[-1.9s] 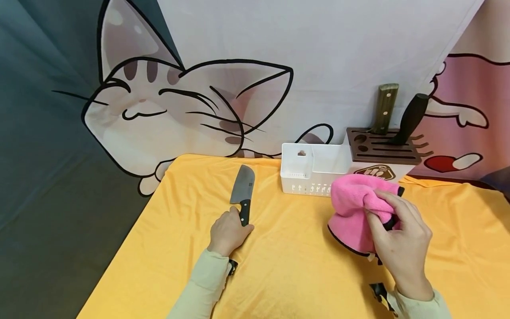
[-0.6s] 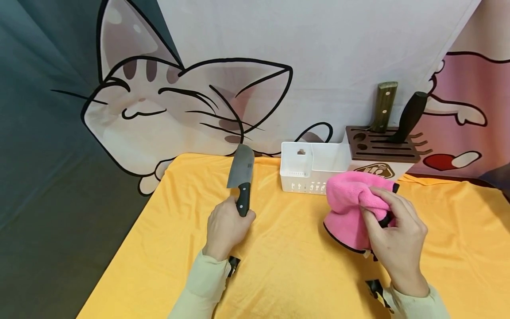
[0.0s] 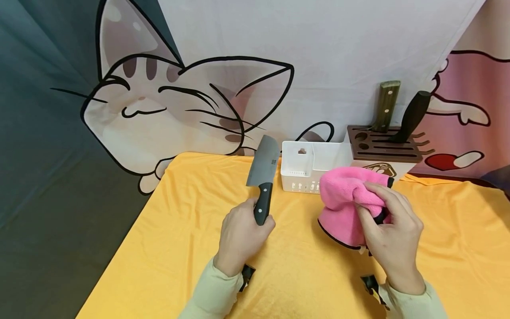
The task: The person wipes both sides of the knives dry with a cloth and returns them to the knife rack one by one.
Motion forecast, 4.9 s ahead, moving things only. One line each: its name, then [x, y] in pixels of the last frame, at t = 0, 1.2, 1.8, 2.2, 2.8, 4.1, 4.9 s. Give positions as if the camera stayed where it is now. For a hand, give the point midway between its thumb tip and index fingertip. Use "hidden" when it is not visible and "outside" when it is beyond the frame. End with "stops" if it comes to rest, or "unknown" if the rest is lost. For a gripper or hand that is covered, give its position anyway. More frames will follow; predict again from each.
black-handled kitchen knife: [265, 178] [305, 208] [303, 224] [304, 226] [310, 225] [316, 221] [317, 221]
pink cloth with black trim: [349, 205] [325, 200] [310, 206] [311, 208] [317, 208] [333, 206] [343, 207]
left hand: [265, 219] [301, 238] [299, 247] [297, 250] [296, 253] [296, 261] [293, 264]
right hand: [364, 194] [333, 192] [314, 201] [315, 202] [323, 197] [344, 187] [357, 187]

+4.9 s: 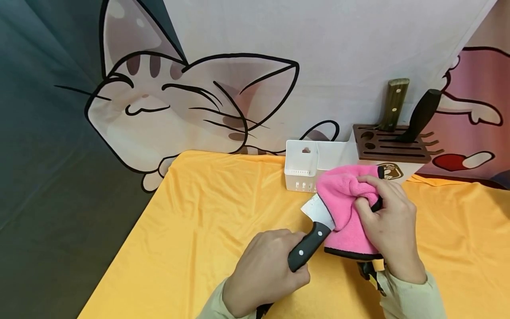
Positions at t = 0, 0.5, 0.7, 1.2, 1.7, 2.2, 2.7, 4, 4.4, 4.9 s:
black-handled kitchen knife: [322, 222] [316, 215] [313, 212] [309, 206] [310, 209] [311, 214] [315, 219] [316, 216] [311, 209] [298, 196]
pink cloth with black trim: [348, 207] [347, 207] [345, 208] [340, 213] [336, 215] [329, 212] [333, 210] [353, 202] [352, 201] [355, 197]
left hand: [297, 266] [295, 258] [293, 256] [290, 251] [292, 249] [295, 252] [296, 256] [292, 260] [290, 252] [285, 236]
right hand: [363, 188] [364, 189] [362, 191] [353, 198] [343, 202] [334, 200] [338, 194] [370, 181] [373, 181] [379, 178]

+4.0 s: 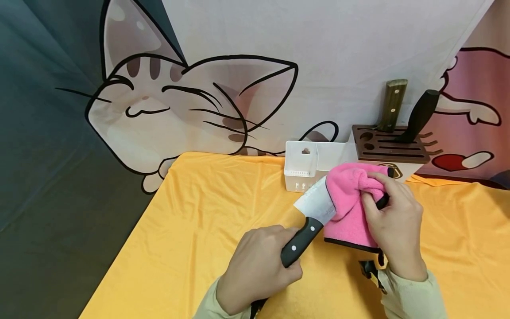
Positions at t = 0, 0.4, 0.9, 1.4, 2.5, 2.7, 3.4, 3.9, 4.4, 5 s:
black-handled kitchen knife: [316, 216] [311, 210] [297, 197] [294, 193] [294, 189] [292, 189] [278, 218] [284, 224] [306, 211] [314, 210]
pink cloth with black trim: [352, 202] [351, 202] [354, 198] [352, 196] [336, 199] [328, 203] [312, 215] [317, 214] [332, 207] [352, 198]
left hand: [292, 261] [290, 252] [285, 237] [281, 224] [277, 214] [279, 214] [285, 224] [288, 235] [290, 241] [292, 243]
right hand: [369, 181] [372, 181] [378, 178] [374, 179] [352, 187] [343, 192] [320, 205] [326, 199] [346, 188] [374, 180]

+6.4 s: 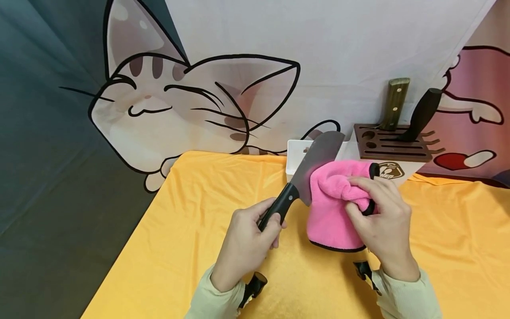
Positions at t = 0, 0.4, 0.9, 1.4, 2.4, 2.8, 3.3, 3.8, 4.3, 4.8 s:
black-handled kitchen knife: [300, 183] [299, 183] [303, 188] [305, 201] [315, 203] [313, 198] [307, 191] [306, 190] [307, 191] [311, 187]
pink cloth with black trim: [338, 203] [331, 207] [330, 205] [332, 204] [354, 196] [358, 196] [355, 199] [352, 200] [351, 206] [383, 220]
left hand: [283, 218] [285, 218] [292, 224] [291, 231] [294, 233] [291, 231] [288, 219] [282, 217] [281, 212] [279, 194]
right hand: [353, 190] [341, 199] [334, 199] [340, 196] [374, 179] [382, 179] [376, 181] [371, 182] [366, 185] [398, 200]

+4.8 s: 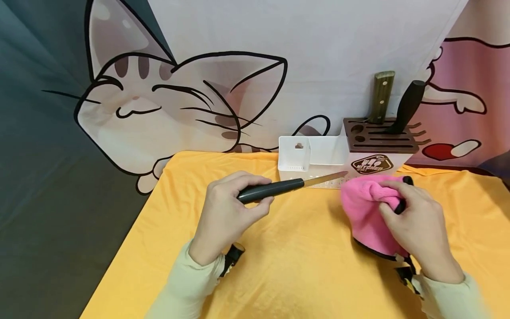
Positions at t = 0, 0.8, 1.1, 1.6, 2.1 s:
black-handled kitchen knife: [300, 183] [333, 129] [344, 123] [368, 117] [378, 118]
pink cloth with black trim: [373, 213] [447, 197] [449, 193] [433, 192] [428, 194]
left hand: [269, 191] [304, 122] [320, 110] [361, 91] [384, 89]
right hand: [386, 193] [468, 173] [469, 167] [447, 175] [436, 181]

